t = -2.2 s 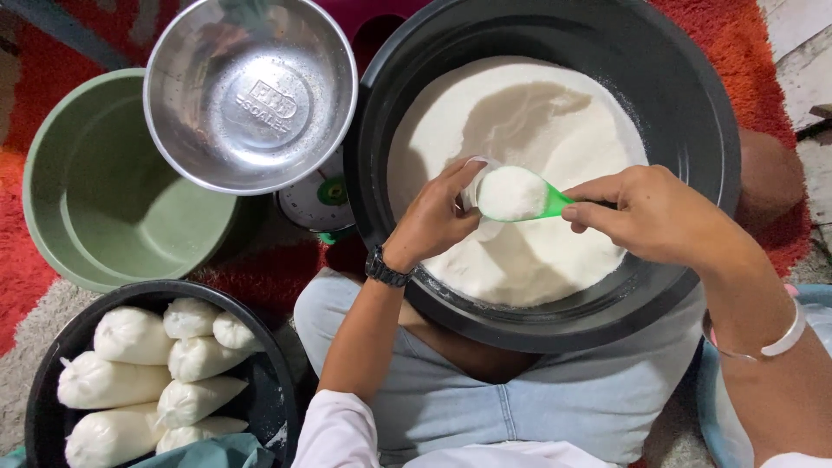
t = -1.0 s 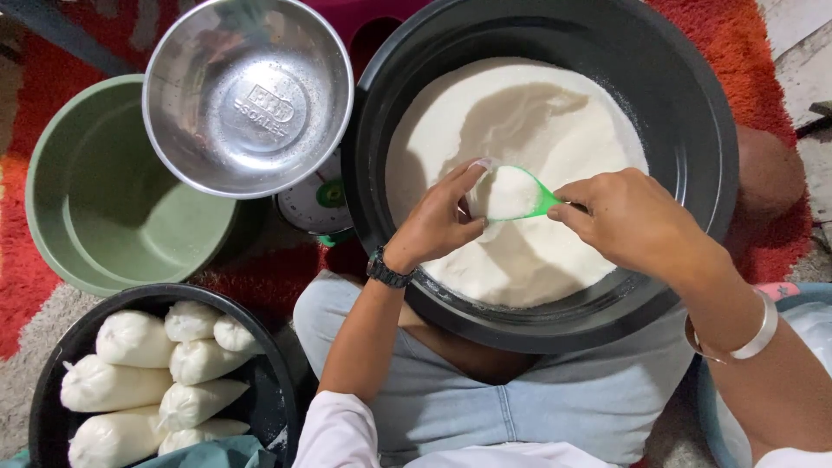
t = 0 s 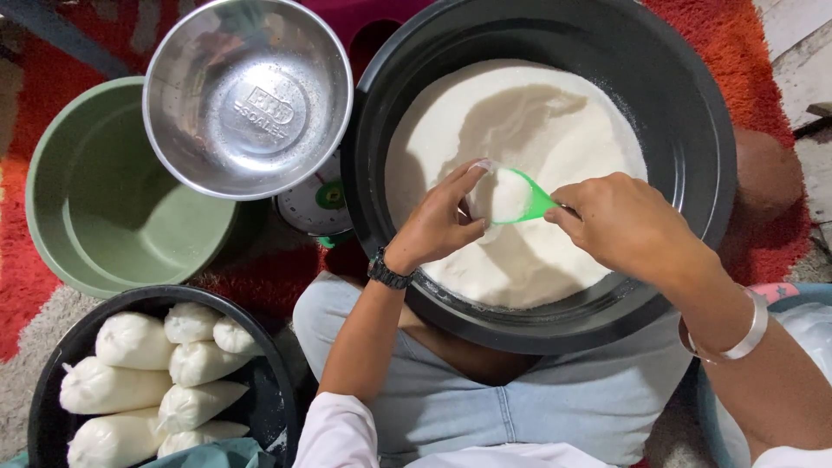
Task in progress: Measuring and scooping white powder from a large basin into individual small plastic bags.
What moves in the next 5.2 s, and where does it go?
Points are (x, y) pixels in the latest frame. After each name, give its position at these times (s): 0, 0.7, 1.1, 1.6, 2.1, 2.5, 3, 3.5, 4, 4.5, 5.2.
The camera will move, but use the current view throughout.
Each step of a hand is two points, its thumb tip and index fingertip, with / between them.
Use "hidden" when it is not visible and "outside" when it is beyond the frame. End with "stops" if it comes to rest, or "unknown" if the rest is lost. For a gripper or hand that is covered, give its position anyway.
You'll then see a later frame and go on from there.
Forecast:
green plastic scoop: (528, 199) (525, 195) (526, 197) (524, 193) (523, 196) (523, 198) (521, 190) (524, 186) (525, 193) (531, 160) (518, 125)
left hand: (479, 227)/(487, 168) (477, 227)/(485, 168) (478, 227)/(485, 168) (478, 227)/(484, 165) (478, 228)/(486, 167) (479, 227)/(485, 166) (477, 224)/(483, 161) (474, 217)/(472, 156) (475, 213)/(473, 157) (478, 212)/(479, 158) (481, 214)/(492, 167)
right hand: (558, 216)/(559, 208) (555, 214)/(556, 208) (554, 215)/(555, 212) (551, 213)/(559, 212) (555, 217)/(565, 219) (553, 217)/(567, 221) (557, 215)/(568, 216) (550, 228)/(553, 194) (543, 238)/(556, 208) (536, 207)/(555, 181) (527, 180)/(535, 146)

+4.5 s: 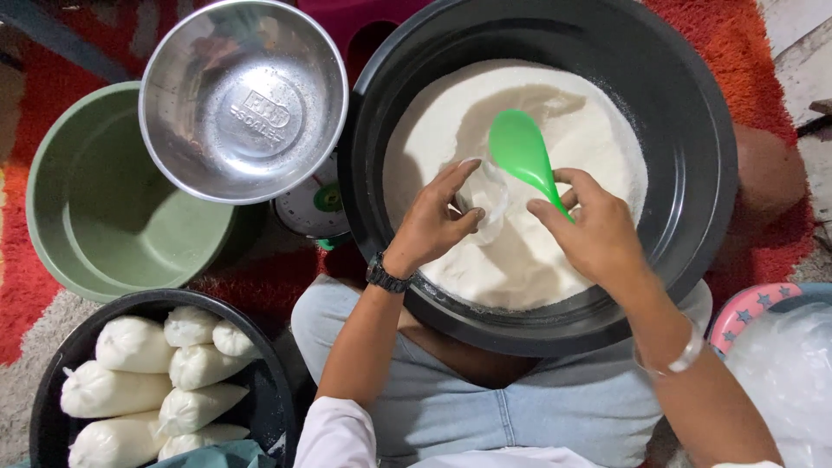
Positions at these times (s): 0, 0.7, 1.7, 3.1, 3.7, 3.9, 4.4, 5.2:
green plastic scoop: (529, 160) (516, 125) (523, 142) (552, 194) (584, 186) (569, 198) (549, 205) (542, 206)
small clear plastic bag: (484, 203) (493, 203) (504, 204) (498, 202) (495, 204) (490, 204) (483, 205) (482, 203)
left hand: (476, 213)/(476, 159) (479, 215)/(489, 168) (486, 231)/(500, 173) (479, 228)/(491, 168) stops
right hand: (535, 207)/(554, 181) (526, 181)/(533, 146) (539, 191)/(538, 171) (586, 206)/(575, 197) (636, 206)/(623, 195) (629, 217)/(611, 206) (602, 220)/(589, 208) (590, 221)/(584, 210)

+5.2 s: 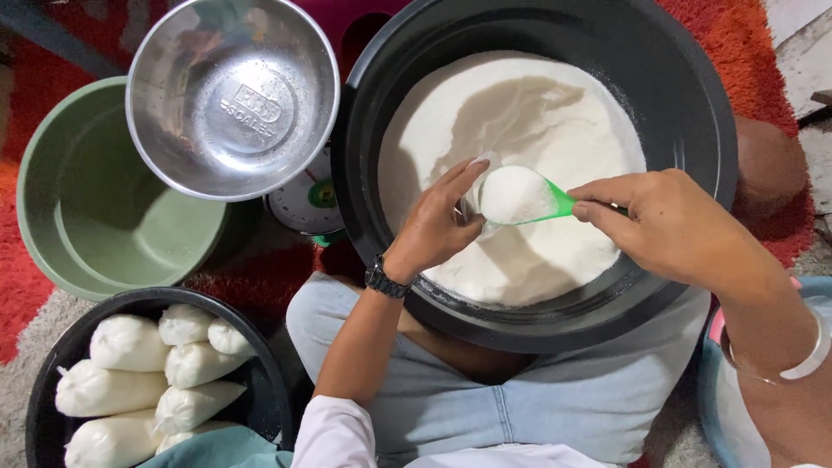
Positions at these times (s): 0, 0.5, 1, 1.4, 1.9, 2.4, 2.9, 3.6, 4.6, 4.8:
green plastic scoop: (539, 199) (540, 196) (539, 192) (538, 195) (537, 195) (537, 197) (536, 194) (535, 191) (528, 182) (557, 153)
right hand: (588, 213)/(581, 202) (585, 210)/(581, 199) (585, 209)/(578, 197) (583, 210)/(580, 199) (582, 213)/(576, 198) (582, 213)/(575, 200) (581, 212)/(577, 197) (577, 210)/(573, 191) (576, 218)/(567, 183) (598, 199)/(598, 163)

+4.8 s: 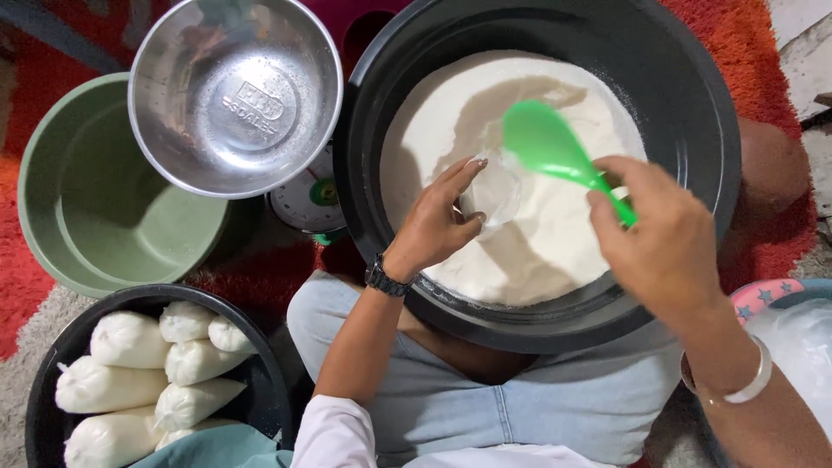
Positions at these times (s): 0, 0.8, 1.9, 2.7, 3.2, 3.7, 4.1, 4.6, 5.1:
green plastic scoop: (560, 153) (579, 150) (537, 202) (537, 205) (538, 205) (537, 206) (538, 205) (544, 183) (569, 179)
left hand: (476, 223)/(485, 162) (476, 223)/(483, 161) (479, 215)/(482, 156) (472, 192)/(483, 160) (468, 193)/(486, 161) (469, 200)/(487, 164) (478, 216)/(490, 161) (475, 218)/(485, 160) (474, 222)/(482, 164)
right hand: (601, 199)/(601, 164) (601, 172)/(599, 159) (562, 215)/(557, 206) (556, 215)/(553, 207) (557, 213)/(555, 207) (556, 213)/(554, 208) (557, 213)/(553, 206) (574, 200)/(569, 190) (626, 201)/(616, 185)

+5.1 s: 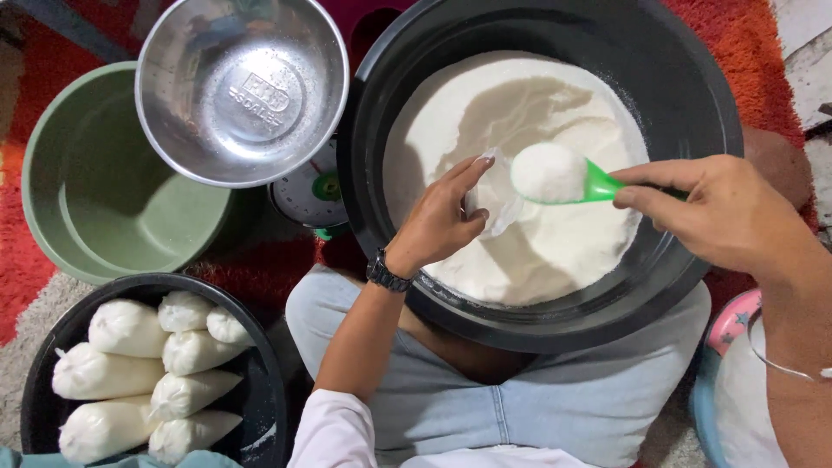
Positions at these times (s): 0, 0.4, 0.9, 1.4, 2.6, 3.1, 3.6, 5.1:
green plastic scoop: (575, 179) (548, 195) (541, 194) (539, 198) (536, 199) (531, 195) (529, 191) (530, 254)
right hand: (630, 203)/(621, 187) (591, 212)/(587, 195) (584, 211)/(577, 194) (582, 213)/(577, 194) (582, 215)/(578, 196) (579, 215)/(582, 210) (579, 215)/(581, 192) (549, 262)/(545, 255)

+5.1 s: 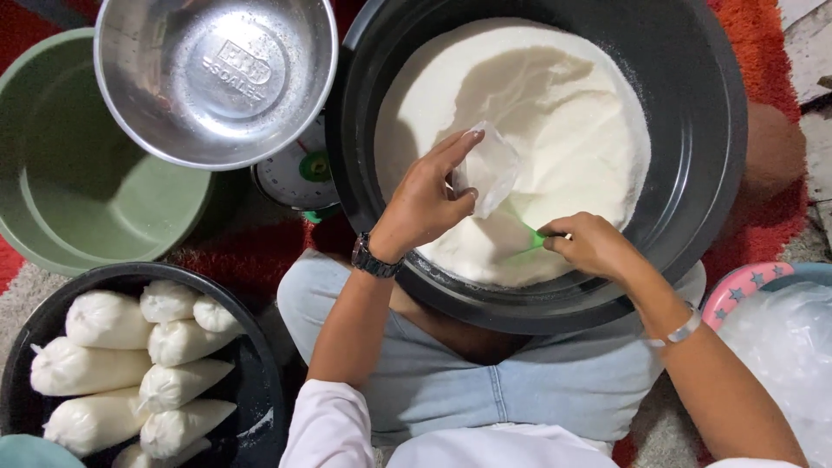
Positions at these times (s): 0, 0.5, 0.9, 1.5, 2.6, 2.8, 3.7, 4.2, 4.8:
green plastic scoop: (528, 234) (566, 221) (570, 183) (539, 174) (539, 177) (539, 176) (535, 179) (535, 178) (535, 170)
right hand: (548, 242)/(542, 235) (607, 238)/(596, 222) (629, 204)/(620, 188) (588, 191)/(582, 172) (586, 196)/(579, 174) (585, 194)/(579, 171) (583, 196)/(579, 176) (585, 196)/(579, 174) (586, 192)/(578, 163)

